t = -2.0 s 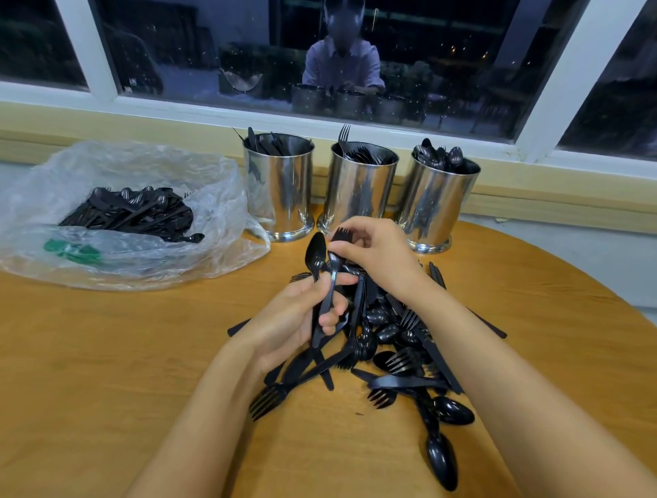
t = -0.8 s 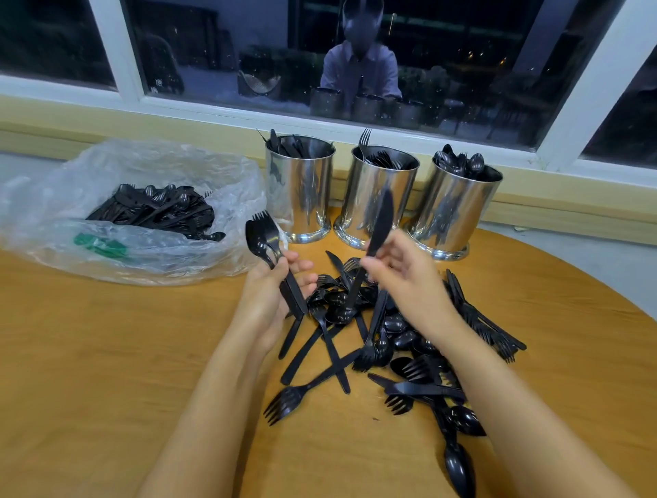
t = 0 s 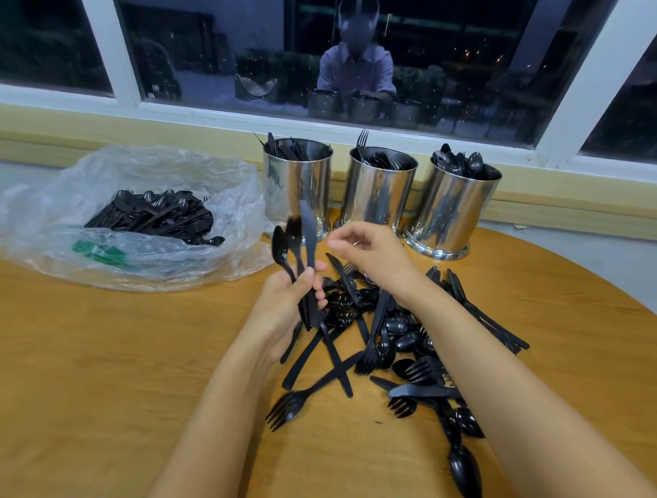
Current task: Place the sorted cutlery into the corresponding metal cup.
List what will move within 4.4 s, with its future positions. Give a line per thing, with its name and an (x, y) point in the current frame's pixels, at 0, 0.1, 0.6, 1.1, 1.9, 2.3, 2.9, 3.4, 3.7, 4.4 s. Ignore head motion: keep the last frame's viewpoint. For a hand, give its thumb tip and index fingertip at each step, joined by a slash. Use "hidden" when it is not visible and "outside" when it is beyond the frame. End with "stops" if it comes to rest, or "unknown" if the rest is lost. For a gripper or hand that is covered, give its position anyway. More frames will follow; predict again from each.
bunch of black plastic cutlery: (300, 269) (288, 271) (279, 266) (283, 270) (323, 278) (269, 260) (275, 265) (301, 276) (319, 281) (324, 281)
black plastic fork: (299, 265) (284, 266) hidden hidden hidden hidden hidden hidden hidden hidden
black plastic knife: (311, 262) (294, 264) (283, 259) (288, 264) hidden hidden hidden hidden hidden hidden
black plastic knife: (352, 294) (352, 294) (347, 288) (343, 231) (334, 273) (273, 254) hidden hidden hidden hidden
black plastic fork: hidden hidden hidden hidden hidden hidden (329, 274) (342, 263) (327, 279) (322, 281)
left hand: (311, 268)/(328, 270) (296, 263)/(311, 264) (284, 263)/(302, 259) (289, 266)/(307, 262) (336, 277)/(353, 283) (275, 260)/(295, 257) (283, 265)/(302, 260) (311, 273)/(329, 270) (338, 289)/(353, 286) (335, 280)/(353, 283)
right hand: (327, 242)/(328, 244) (347, 234)/(344, 235) (330, 270)/(341, 266) (343, 223)/(341, 221) (329, 264)/(339, 242) (345, 255)/(344, 245) (326, 271)/(323, 270) (338, 228)/(336, 222) (321, 243)/(326, 242) (324, 247)/(331, 211)

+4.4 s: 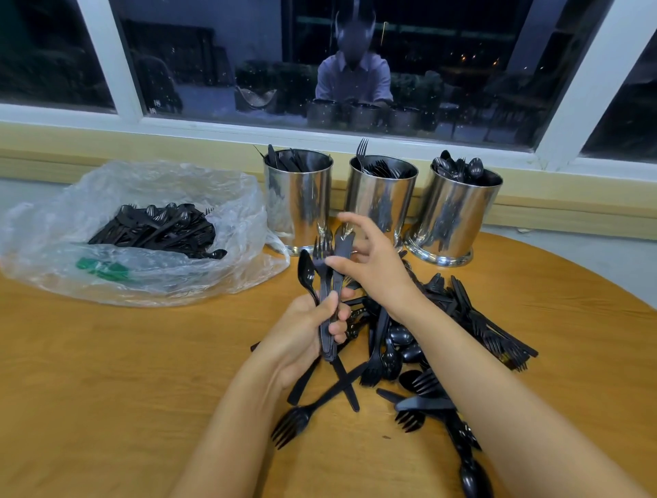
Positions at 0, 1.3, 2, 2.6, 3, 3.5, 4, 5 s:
bunch of black plastic cutlery: (327, 293) (280, 276) (283, 280) (289, 283) (284, 277) (231, 300) (281, 292) (362, 281)
black plastic fork: hidden (345, 312) (362, 254) (314, 274) (292, 282) hidden hidden hidden
black plastic fork: (320, 402) (320, 402) (320, 402) (320, 402) (320, 402) (302, 398) (381, 277) (434, 275)
left hand: (339, 291)/(356, 294) (280, 273)/(299, 275) (284, 279)/(305, 281) (295, 275)/(317, 287) (289, 272)/(308, 277) (230, 287)/(257, 291) (280, 282)/(302, 282) (379, 275)/(389, 297)
right hand: (327, 259)/(333, 222) (361, 306)/(350, 305) (364, 257)/(370, 262) (323, 283)/(321, 276) (318, 298)/(312, 292) (287, 327)/(302, 315) (370, 280)/(368, 281) (390, 302)/(388, 304)

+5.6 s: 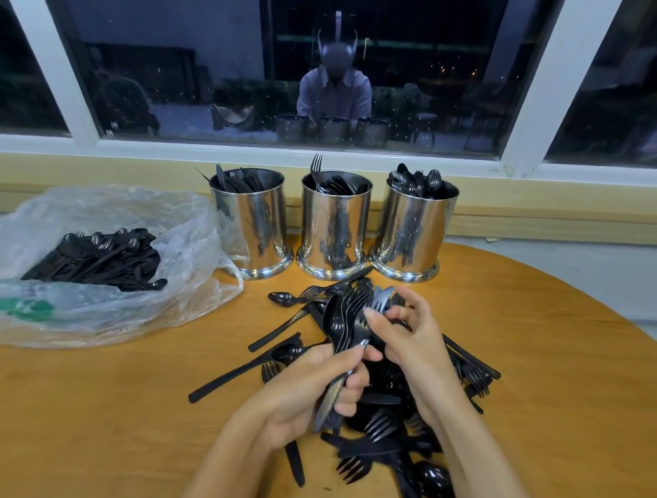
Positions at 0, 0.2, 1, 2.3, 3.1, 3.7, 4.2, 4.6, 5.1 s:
bunch of black plastic cutlery: (346, 347) (364, 350) (298, 316) (327, 312) (318, 322) (321, 324) (324, 325) (324, 325) (308, 317)
black plastic knife: hidden hidden hidden (372, 293) (325, 315) hidden hidden hidden hidden
black plastic fork: hidden hidden hidden hidden hidden (428, 286) (392, 286) (353, 320) hidden
left hand: (367, 345)/(385, 359) (376, 351)/(397, 377) (305, 308)/(325, 325) (335, 307)/(347, 302) (323, 315)/(338, 319) (329, 318)/(341, 314) (330, 319)/(345, 321) (331, 316)/(349, 319) (314, 312)/(330, 314)
right hand: (364, 311)/(382, 289) (357, 313)/(377, 344) (414, 295)/(408, 290) (371, 310)/(375, 309) (435, 303)/(433, 300) (426, 259)/(426, 256) (398, 314)/(398, 302) (364, 338)/(369, 337) (400, 312)/(397, 316)

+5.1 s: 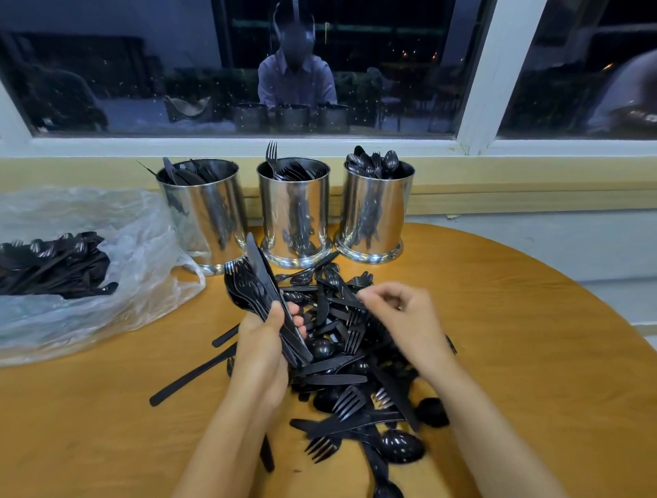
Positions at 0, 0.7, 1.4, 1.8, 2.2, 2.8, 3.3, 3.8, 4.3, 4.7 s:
bunch of black plastic cutlery: (269, 306) (274, 307) (286, 312) (289, 313) (273, 308) (278, 309) (280, 312) (278, 312) (283, 314) (284, 314)
black plastic fork: hidden (391, 307) (324, 299) (301, 313) hidden hidden hidden hidden hidden hidden
black plastic fork: hidden hidden (395, 306) (395, 306) (395, 306) (395, 288) (314, 292) (300, 327) hidden hidden
black plastic fork: hidden hidden (429, 327) (429, 327) (429, 327) (429, 327) (429, 327) (429, 327) (421, 321) (416, 290)
left hand: (275, 301)/(291, 300) (280, 304)/(297, 305) (292, 300)/(309, 304) (300, 301)/(313, 312) (278, 299)/(294, 300) (283, 298)/(300, 301) (284, 302)/(301, 305) (292, 298)/(305, 305) (296, 303)/(302, 303) (298, 304)/(303, 303)
right hand: (359, 292)/(356, 296) (381, 304)/(367, 295) (334, 318)/(329, 302) (316, 337)/(316, 335) (408, 282)/(396, 273) (411, 285)/(401, 277) (341, 315)/(327, 302) (313, 342)/(315, 342) (412, 308)/(413, 294) (411, 294)/(406, 277)

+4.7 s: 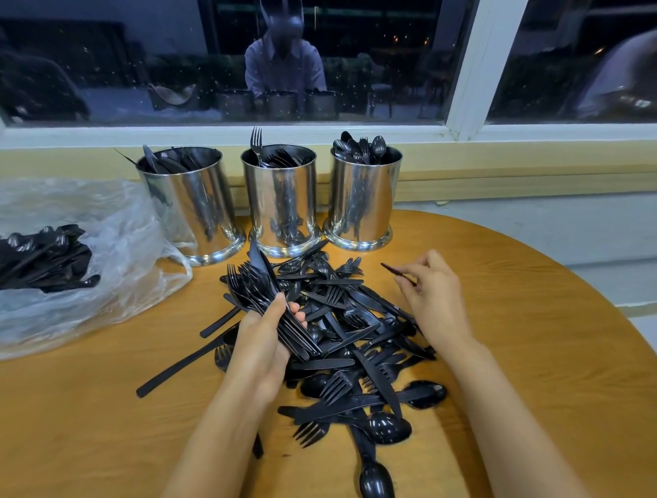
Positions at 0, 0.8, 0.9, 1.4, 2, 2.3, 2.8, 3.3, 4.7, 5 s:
bunch of black plastic cutlery: (270, 302) (273, 305) (274, 305) (262, 297) (269, 300) (270, 300) (274, 300) (244, 273) (225, 298) (225, 304)
black plastic fork: (402, 275) (303, 288) (298, 304) hidden hidden hidden hidden hidden hidden hidden
black plastic fork: hidden hidden hidden (398, 313) (403, 260) (374, 263) (300, 305) hidden hidden hidden
black plastic fork: hidden hidden hidden hidden hidden hidden hidden hidden (269, 275) (254, 290)
left hand: (284, 292)/(289, 291) (279, 284)/(302, 296) (284, 281)/(301, 298) (276, 291)/(284, 292) (284, 290)/(289, 290) (283, 290)/(286, 289) (285, 285)/(303, 295) (265, 277)/(265, 279) (238, 284)/(252, 298) (241, 280)/(255, 296)
right hand: (398, 279)/(393, 263) (320, 308)/(323, 301) (312, 317)/(317, 313) (388, 289)/(387, 280) (404, 265)/(396, 248) (369, 263)/(356, 260) (317, 312)/(315, 309) (360, 282)/(355, 277) (304, 296)/(300, 297) (285, 304)/(287, 313)

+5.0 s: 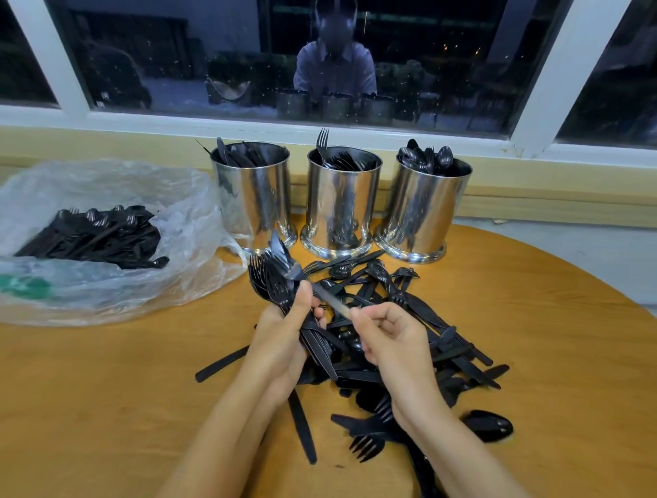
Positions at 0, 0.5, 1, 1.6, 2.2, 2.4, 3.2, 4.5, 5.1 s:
bunch of black plastic cutlery: (291, 303) (270, 297) (262, 294) (270, 300) (298, 304) (311, 317) (273, 295) stops
black plastic fork: (320, 293) (289, 301) (285, 303) hidden hidden hidden hidden hidden hidden
black plastic spoon: hidden hidden hidden (394, 257) (322, 310) (313, 322) (271, 308) (265, 301) (261, 303)
left hand: (309, 280)/(319, 298) (289, 272)/(296, 289) (281, 272)/(284, 280) (300, 281)/(297, 295) (330, 290)/(320, 301) (358, 314)/(335, 316) (308, 285)/(297, 295) (292, 273)/(296, 304) (292, 273)/(297, 309)
right hand: (350, 311)/(351, 320) (328, 339)/(322, 320) (350, 324)/(343, 317) (391, 257)/(391, 250) (326, 270)/(329, 272) (311, 277)/(320, 275) (371, 286)/(366, 282) (356, 257)/(353, 259) (358, 267)/(348, 257)

